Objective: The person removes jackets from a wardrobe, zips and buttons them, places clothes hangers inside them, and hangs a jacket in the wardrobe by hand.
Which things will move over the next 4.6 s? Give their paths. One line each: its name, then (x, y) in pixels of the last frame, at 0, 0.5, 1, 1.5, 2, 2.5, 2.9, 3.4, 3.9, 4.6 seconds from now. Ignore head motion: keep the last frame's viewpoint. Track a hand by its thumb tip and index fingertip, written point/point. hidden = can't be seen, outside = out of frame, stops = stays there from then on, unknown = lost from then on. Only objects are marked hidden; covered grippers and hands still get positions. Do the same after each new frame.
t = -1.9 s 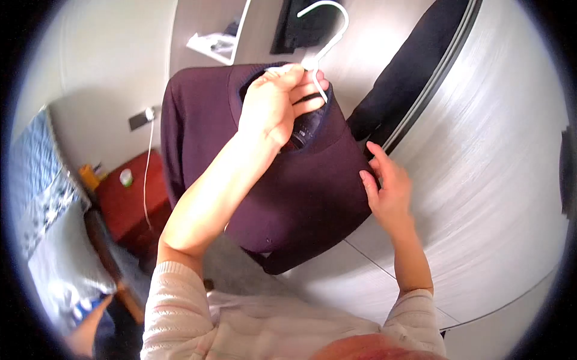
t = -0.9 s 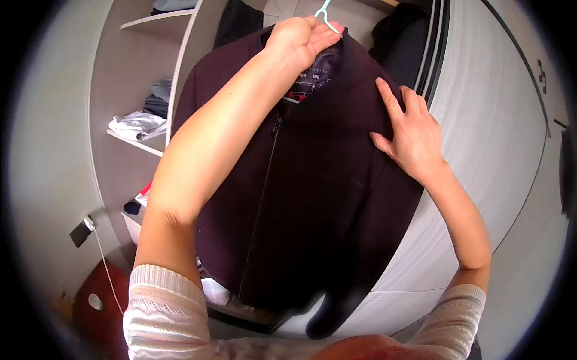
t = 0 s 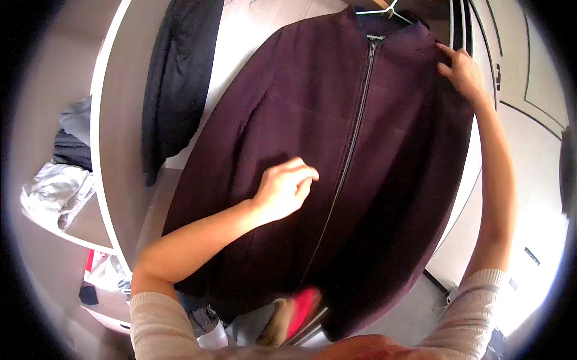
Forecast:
dark purple zip jacket on a pale hanger: (338, 162) (353, 124) (358, 108) (358, 117) (350, 116) (366, 148) (321, 190) (317, 201) (309, 204) hidden
left hand: (308, 178)/(314, 177) (289, 225)/(295, 218) (281, 239)/(284, 236) (284, 238)/(286, 235) (294, 227)/(296, 223) (279, 235)/(283, 232) (265, 237)/(268, 232) (330, 239)/(332, 225) (307, 236)/(309, 227) (333, 347)/(335, 346)
right hand: (444, 66)/(440, 43) (421, 31)/(425, 17) (406, 26)/(411, 17) (403, 35)/(405, 24) (315, 79)/(315, 68) (307, 149)/(309, 138) (235, 180)/(236, 168) (327, 268)/(322, 267) (327, 258)/(326, 249) outside

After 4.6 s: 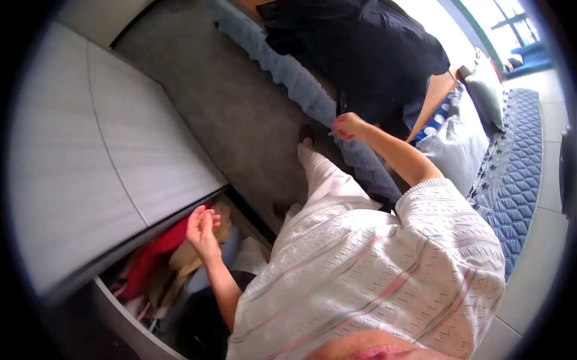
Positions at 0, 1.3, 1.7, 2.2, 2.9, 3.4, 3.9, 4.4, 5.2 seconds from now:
navy jacket on a pink hanger: (379, 94) (343, 21) (336, 6) (315, 26) (302, 32) (300, 13) (291, 14) outside outside
black buttoned wool coat on a hanger: (379, 45) (379, 45) (379, 45) (377, 54) (366, 47) (366, 38) (418, 68) (430, 115) (434, 22)
left hand: (205, 213)/(202, 206) (340, 2)/(333, 8) outside (298, 10)/(295, 10) (294, 13)/(292, 14) outside outside outside outside
right hand: (334, 127)/(331, 126) (316, 26)/(316, 24) (355, 3)/(351, 8) (398, 10)/(404, 7) (384, 8)/(385, 4) outside (488, 40)/(492, 53) (545, 126)/(545, 133) unknown

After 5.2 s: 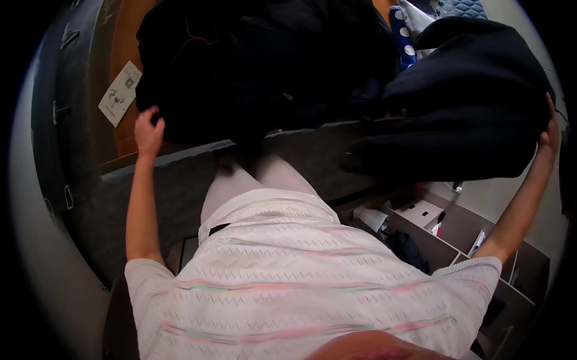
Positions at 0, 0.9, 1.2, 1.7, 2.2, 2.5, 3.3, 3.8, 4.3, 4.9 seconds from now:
navy jacket on a pink hanger: (207, 72) (195, 78) stops
black buttoned wool coat on a hanger: (469, 103) hidden hidden hidden hidden hidden outside outside outside outside
left hand: (160, 120)/(157, 109) (97, 227)/(97, 220) (37, 219)/(33, 200) unknown

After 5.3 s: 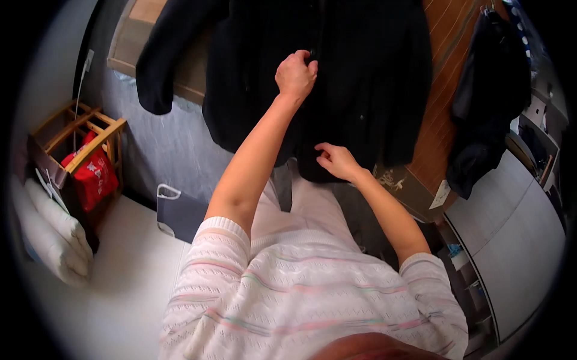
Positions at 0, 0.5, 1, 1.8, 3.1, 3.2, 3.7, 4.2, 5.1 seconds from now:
black buttoned wool coat on a hanger: (316, 76) (318, 59) (315, 49) (316, 49) (315, 45) (312, 47) (315, 48) (317, 48) (326, 48)
left hand: (314, 60)/(305, 55) (323, 47)/(315, 48) (323, 6)/(318, 2) (320, 5)/(321, 5) (319, 5)/(320, 5) (319, 6)/(320, 5) (321, 8)/(316, 7) (318, 10)/(317, 6) (330, 15)/(326, 11)
right hand: (320, 159)/(317, 148) (334, 127)/(332, 121) (322, 25)/(334, 19) (330, 15)/(330, 11) (324, 9)/(323, 9) (330, 9)/(325, 9) (324, 10)/(322, 13) (328, 10)/(327, 12) (359, 22)/(361, 20)

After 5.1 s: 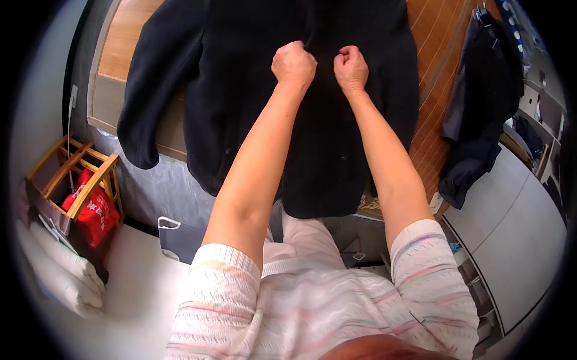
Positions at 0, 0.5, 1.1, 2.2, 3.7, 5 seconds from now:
black buttoned wool coat on a hanger: (305, 94) (309, 83) (302, 85) (302, 84) (300, 72) (300, 63)
left hand: (306, 54)/(301, 49) (304, 43)/(303, 45) (301, 48)/(304, 40) (308, 54)/(306, 41) outside outside
right hand: (340, 55)/(343, 51) (339, 53)/(342, 53) (314, 49)/(313, 50) (319, 51)/(320, 51) outside (351, 28)/(350, 28)

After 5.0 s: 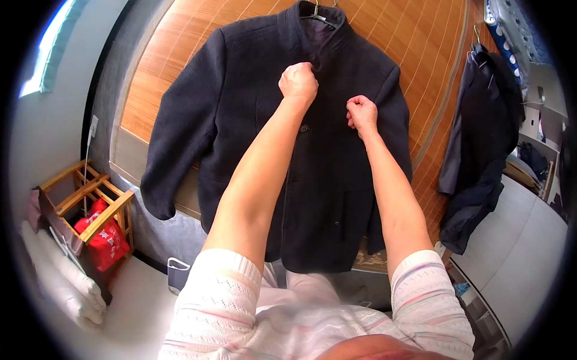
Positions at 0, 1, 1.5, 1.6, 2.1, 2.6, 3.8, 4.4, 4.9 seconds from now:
black buttoned wool coat on a hanger: (302, 144) (295, 150) (301, 151) (301, 152) (300, 153) (300, 153) (292, 196) (294, 211) (292, 177)
left hand: (308, 78)/(310, 69) (315, 74)/(308, 73) (302, 73)/(297, 74) (305, 75)/(302, 74) (305, 80)/(306, 71) (305, 81)/(308, 70) (285, 160)/(285, 152) (300, 241)/(296, 231) (279, 233)/(279, 227)
right hand: (349, 104)/(347, 104) (348, 101)/(345, 102) (309, 78)/(313, 83) (313, 79)/(316, 84) (314, 80)/(315, 83) (315, 83)/(316, 85) (312, 121)/(315, 121) (334, 234)/(335, 227) (337, 224)/(336, 223)

